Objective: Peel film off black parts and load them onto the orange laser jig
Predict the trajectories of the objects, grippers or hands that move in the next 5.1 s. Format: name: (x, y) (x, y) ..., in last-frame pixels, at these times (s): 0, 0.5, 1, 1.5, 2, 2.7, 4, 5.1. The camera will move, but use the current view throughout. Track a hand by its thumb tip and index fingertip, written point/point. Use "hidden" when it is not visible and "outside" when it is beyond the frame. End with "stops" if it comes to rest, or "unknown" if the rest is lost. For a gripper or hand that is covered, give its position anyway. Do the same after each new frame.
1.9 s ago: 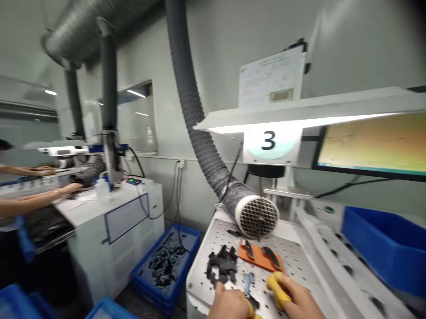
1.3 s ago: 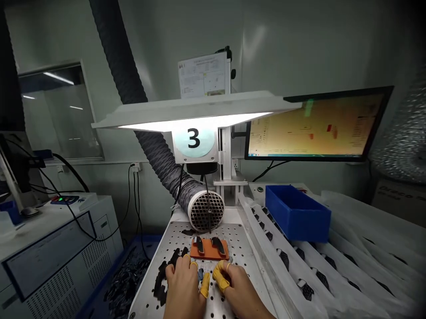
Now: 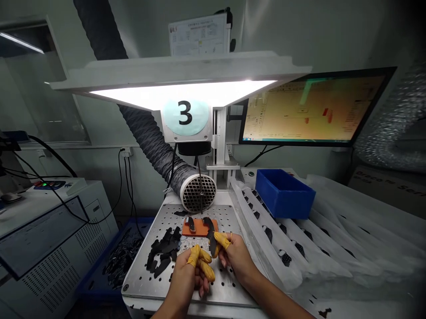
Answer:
black curved plastic part: (212, 243) (210, 249) (208, 246) (207, 252) (207, 253) (205, 252) stops
left hand: (202, 245)/(207, 259) (211, 252)/(211, 265) (210, 251)/(206, 261) (220, 260)/(210, 272) (218, 263)/(213, 274) (219, 261)/(214, 276) (218, 261)/(213, 275) (216, 258)/(211, 271)
right hand: (214, 232)/(215, 251) (209, 237)/(217, 258) (209, 239)/(212, 252) (205, 248)/(216, 259) (206, 250)/(215, 261) (205, 249)/(215, 261) (204, 248)/(215, 262) (205, 244)/(213, 258)

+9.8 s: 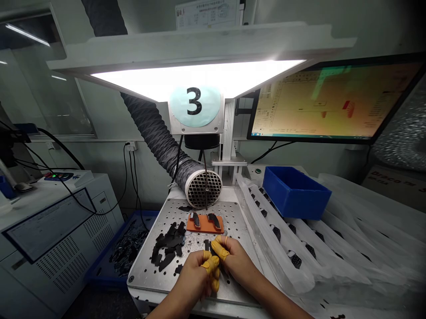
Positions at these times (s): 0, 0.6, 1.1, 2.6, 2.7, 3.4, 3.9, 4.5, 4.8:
black curved plastic part: (208, 247) (207, 246) (208, 246) (209, 247) (209, 247) (223, 245) (224, 243) (223, 244) (225, 241)
left hand: (221, 256)/(216, 269) (221, 255)/(216, 270) (221, 255)/(217, 269) (222, 256)/(217, 271) (222, 256)/(217, 271) (201, 229)/(203, 241) (198, 217)/(193, 216) (198, 216)/(192, 218) unknown
right hand: (212, 243)/(219, 254) (211, 242)/(220, 255) (211, 243)/(220, 254) (212, 241)/(220, 252) (212, 241)/(220, 252) (222, 235)/(227, 243) (223, 234)/(227, 242) (222, 235)/(226, 241) (225, 232)/(227, 239)

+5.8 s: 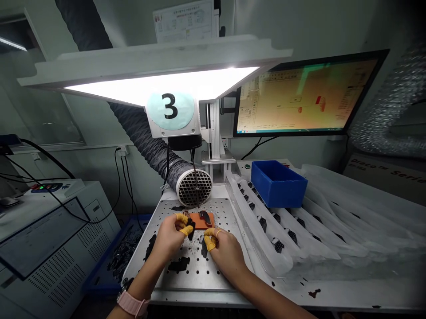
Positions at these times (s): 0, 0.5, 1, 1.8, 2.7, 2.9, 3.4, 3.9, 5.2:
black curved plastic part: (191, 228) (187, 213) (183, 215) (181, 215) (186, 215) (186, 214) (176, 215) (151, 220) (141, 220)
black part with checkered pattern: (204, 247) (206, 242) (205, 242) (206, 242) (205, 244) (205, 244) (205, 243) (203, 243) (175, 160)
left hand: (191, 227)/(189, 222) (188, 212)/(186, 203) (186, 217)/(181, 208) (187, 219)/(182, 212) (177, 232)/(190, 224) (179, 232)/(191, 223) (181, 228)/(191, 221) (178, 233)/(188, 224) (165, 252)/(164, 238)
right hand: (209, 238)/(204, 238) (210, 243)/(206, 238) (210, 241)/(206, 237) (211, 240)/(206, 237) (211, 240)/(207, 238) (211, 240)/(207, 238) (209, 245)/(206, 240) (205, 246)/(206, 240) (177, 161)/(185, 160)

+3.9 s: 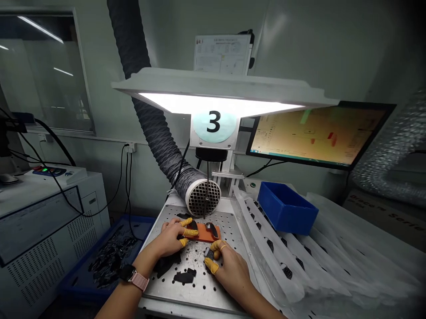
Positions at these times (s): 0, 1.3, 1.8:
black part with checkered pattern: (210, 257) (235, 175) (235, 174)
left hand: (185, 242)/(195, 234) (171, 260)/(172, 245) (169, 262)/(175, 249)
right hand: (212, 261)/(213, 254) (243, 178)/(247, 178) (244, 180)/(247, 178)

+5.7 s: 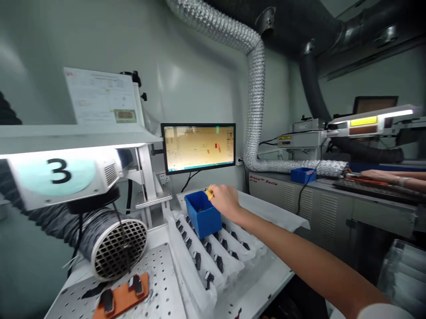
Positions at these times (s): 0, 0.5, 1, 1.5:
black curved plastic part: hidden outside outside (133, 316)
right hand: (209, 194)/(210, 195) (123, 307)/(125, 318) outside (134, 308)/(139, 313)

